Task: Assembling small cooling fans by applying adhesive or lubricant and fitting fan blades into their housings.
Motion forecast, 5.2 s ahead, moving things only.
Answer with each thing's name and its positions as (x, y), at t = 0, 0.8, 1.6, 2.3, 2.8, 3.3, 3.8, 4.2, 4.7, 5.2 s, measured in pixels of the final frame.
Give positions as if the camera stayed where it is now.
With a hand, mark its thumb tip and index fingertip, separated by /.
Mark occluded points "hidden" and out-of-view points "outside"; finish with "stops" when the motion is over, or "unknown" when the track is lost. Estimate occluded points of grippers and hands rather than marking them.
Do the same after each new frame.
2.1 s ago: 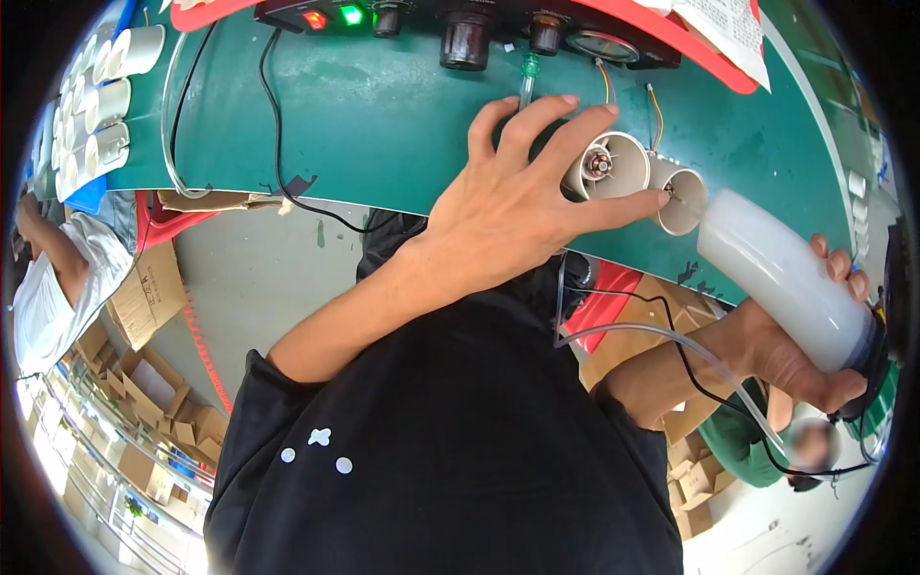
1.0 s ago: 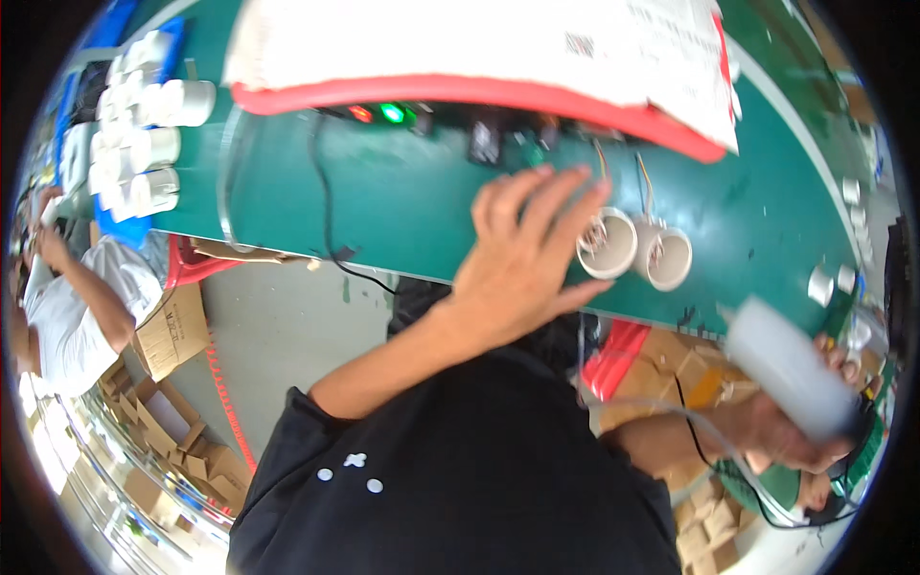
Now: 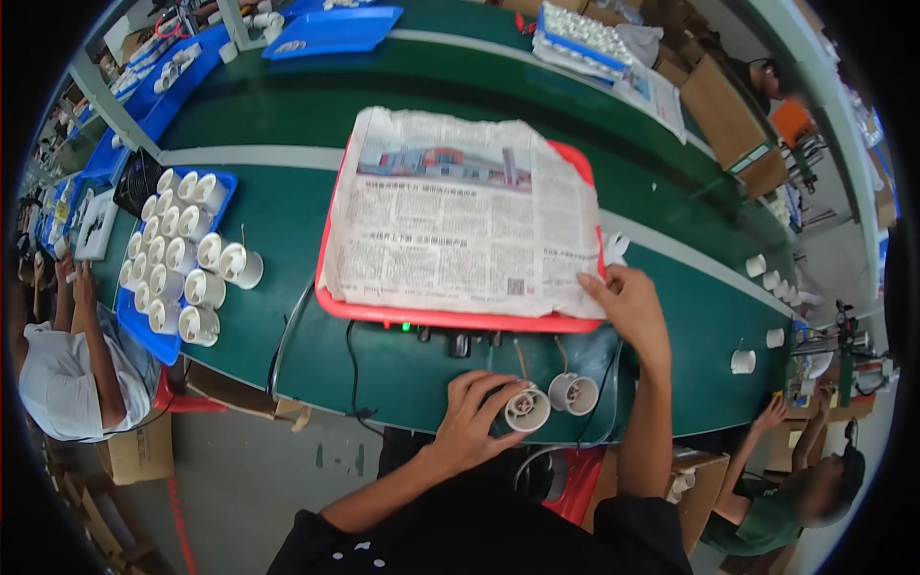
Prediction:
newspaper sheet: (460, 216) (690, 120) (666, 98) (652, 99) stops
white cylindrical fan housing: (526, 408) (521, 409) (510, 437) (544, 417) (547, 404) (547, 402) (534, 403) (535, 400) (534, 398) (544, 414)
white fan blade rotor: hidden (507, 291) (507, 291) (507, 291) (507, 291) (511, 275) (559, 371) (539, 399) (539, 397) (548, 416)
left hand: (520, 431)/(524, 383) (518, 433)/(520, 384) (504, 459)/(496, 421) (535, 444)/(545, 393) (539, 427)/(543, 380) (541, 425)/(542, 378) (528, 426)/(527, 378) (531, 421)/(532, 374) (528, 421)/(532, 372) (530, 436)/(542, 388)
right hand: (581, 279)/(608, 297) (738, 202)/(735, 187) (671, 124)/(666, 119) (663, 160)/(650, 154) (546, 316)/(518, 304) (541, 302)/(528, 291) (588, 370)/(590, 364) (566, 392)/(578, 380) (574, 392)/(581, 376) (563, 416)/(582, 434)

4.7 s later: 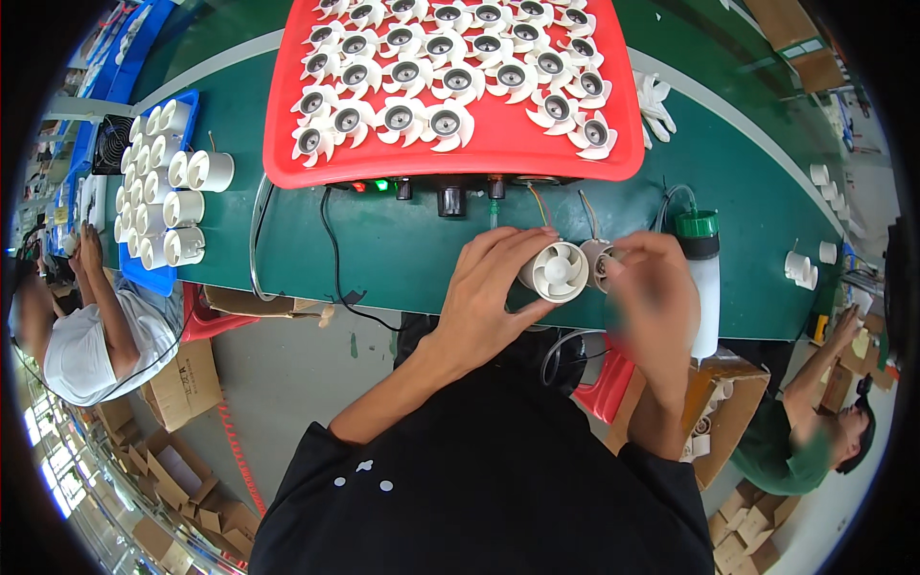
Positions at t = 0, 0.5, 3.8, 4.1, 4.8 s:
white cylindrical fan housing: (556, 272) (569, 293) hidden hidden hidden
white fan blade rotor: (559, 270) (569, 297) hidden hidden hidden
left hand: (550, 301)/(552, 237) (552, 321)/(564, 259) unknown
right hand: (606, 267)/(615, 246) (589, 299)/(614, 325) (833, 432)/(844, 346) (833, 421)/(837, 336) (839, 375)/(818, 315)

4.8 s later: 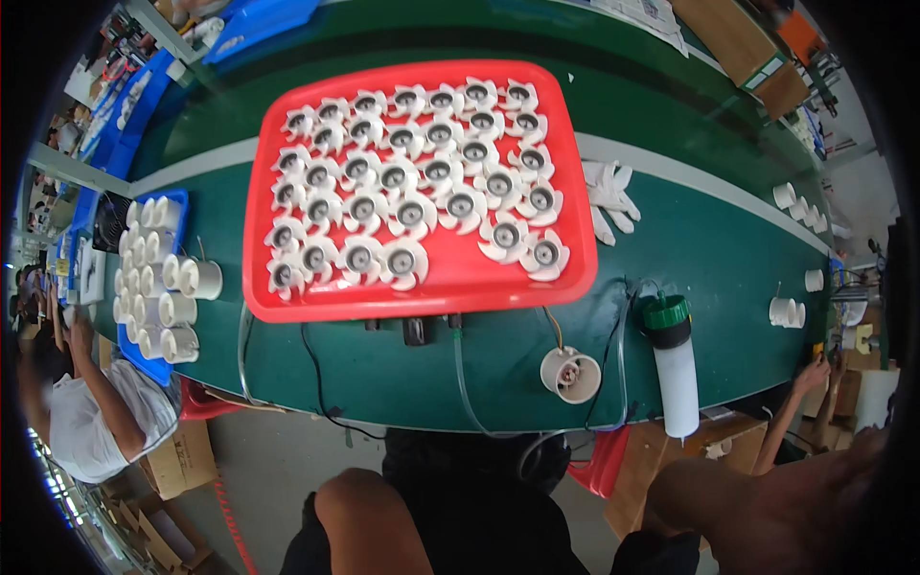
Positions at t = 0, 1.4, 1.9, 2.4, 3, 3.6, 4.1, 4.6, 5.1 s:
white cylindrical fan housing: (571, 374) (571, 374) (571, 374) (571, 374) (566, 378) (548, 373) (547, 372) (545, 371) (539, 375)
white fan blade rotor: (505, 236) (505, 236) (505, 236) (505, 236) (505, 236) (505, 236) (505, 236) (535, 260) (539, 375)
right hand: (770, 501)/(760, 435) (776, 337)/(776, 350) (788, 311)/(802, 308) (775, 313)/(780, 309) (726, 295)/(730, 286) (531, 276)/(517, 256) (548, 271)/(536, 256) (578, 298)/(570, 286) (574, 375)/(581, 372)

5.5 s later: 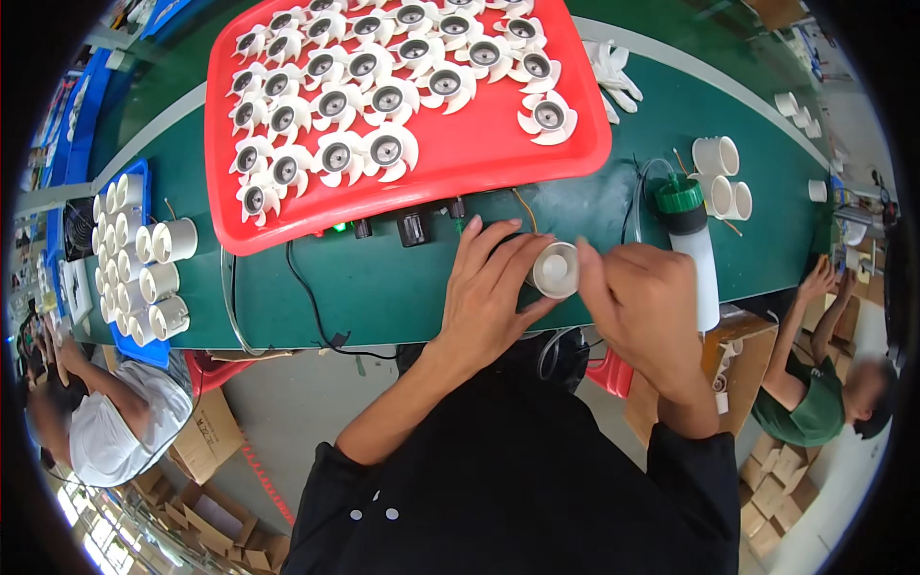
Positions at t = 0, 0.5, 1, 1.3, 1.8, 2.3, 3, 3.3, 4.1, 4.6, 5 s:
white dispenser syringe with green cap: (694, 256) (694, 256) (694, 256) (694, 256) (694, 256) (694, 256) (685, 240) (768, 284) (685, 280) (705, 277) (696, 277)
white cylindrical fan housing: (555, 269) (546, 299) (136, 359) (120, 342) hidden hidden hidden hidden hidden hidden hidden
white fan blade rotor: (556, 269) (533, 313) (136, 357) (119, 337) hidden hidden hidden hidden hidden hidden hidden
white cylindrical fan housing: (713, 196) (713, 196) (713, 196) (713, 196) (713, 196) (728, 197) (516, 281) (537, 285) (553, 280) stops
white cylindrical fan housing: (716, 157) (716, 157) (716, 157) (716, 157) (716, 157) (752, 158) (549, 221) stops
left hand: (548, 293)/(549, 237) (542, 328)/(525, 279) (142, 348)/(126, 359) (127, 340)/(105, 343) (406, 335)/(429, 339) (430, 303)/(452, 298) (531, 311)/(504, 241) (531, 312)/(521, 258) (543, 309)/(531, 255) stops
right hand: (581, 261)/(607, 289) (607, 275)/(605, 287) (529, 267)/(536, 268) (531, 275)/(538, 275) (657, 246)/(664, 235) (743, 198)/(748, 180) (670, 240)/(710, 199) (776, 272)/(796, 229) (788, 411)/(765, 218) (799, 400)/(780, 246) (785, 403)/(771, 241)

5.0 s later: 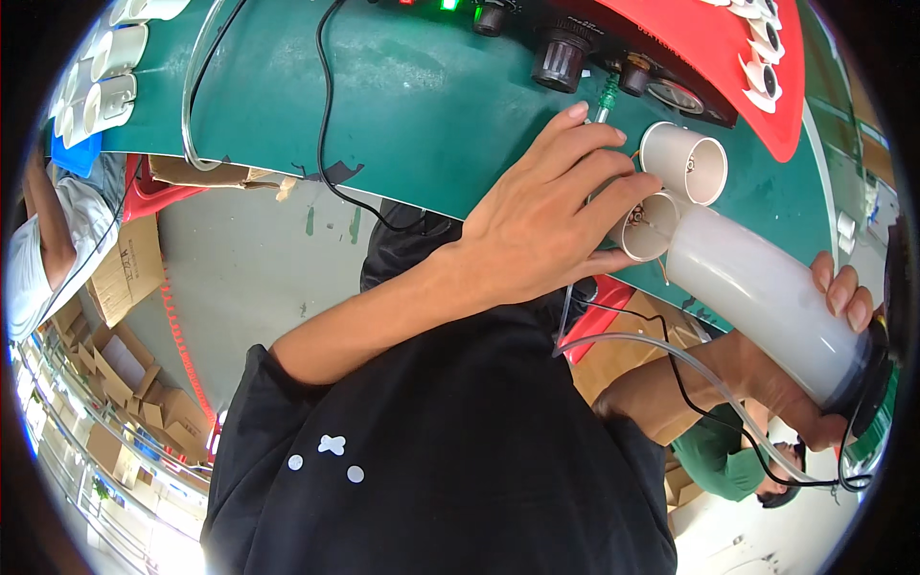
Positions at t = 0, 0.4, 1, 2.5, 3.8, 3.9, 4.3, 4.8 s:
white dispenser syringe with green cap: (773, 310) (769, 320) (812, 295) (805, 270) (783, 325) stops
left hand: (614, 249)/(656, 184) (608, 257)/(658, 189) (608, 254)/(678, 211) (609, 250)/(678, 207) (602, 235)/(670, 242) stops
right hand: (811, 470)/(856, 333) (796, 489)/(864, 334) (846, 433)/(882, 316) (859, 397)/(866, 264) (818, 438)/(849, 338) (816, 447)/(852, 341) (821, 447)/(852, 336) (799, 477)/(854, 338)

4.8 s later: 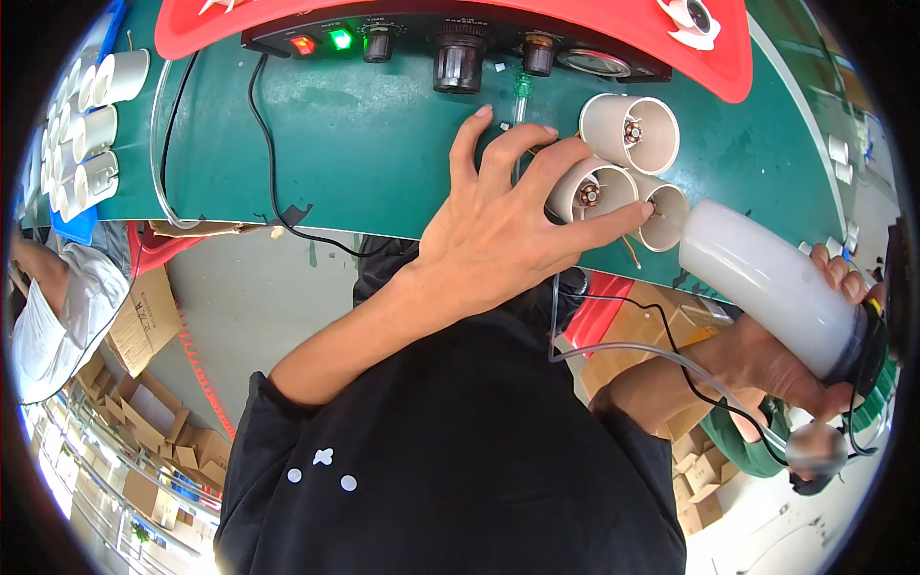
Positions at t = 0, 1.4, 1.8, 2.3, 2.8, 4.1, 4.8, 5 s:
white dispenser syringe with green cap: (779, 290) (798, 307) (793, 263) (752, 236) stops
white fan blade rotor: hidden hidden outside outside outside (574, 197) (600, 267) (572, 212)
white cylindrical fan housing: (594, 197) (594, 194) (549, 216) (520, 206) (539, 187) (545, 192) (567, 239) (554, 205)
left hand: (565, 227)/(635, 219) (572, 229)/(641, 215) (548, 241)/(553, 172) (542, 251)/(520, 144) (555, 233)/(543, 129) (554, 238)/(546, 124) (558, 269)/(591, 192) (550, 245)/(569, 154)
right hand: (818, 460)/(866, 291) (847, 430)/(875, 317) (790, 214)/(815, 214) (802, 155)/(818, 160) (573, 7)/outside (614, 181)/(610, 177) (624, 268)/(637, 267) (670, 284)/(691, 317)

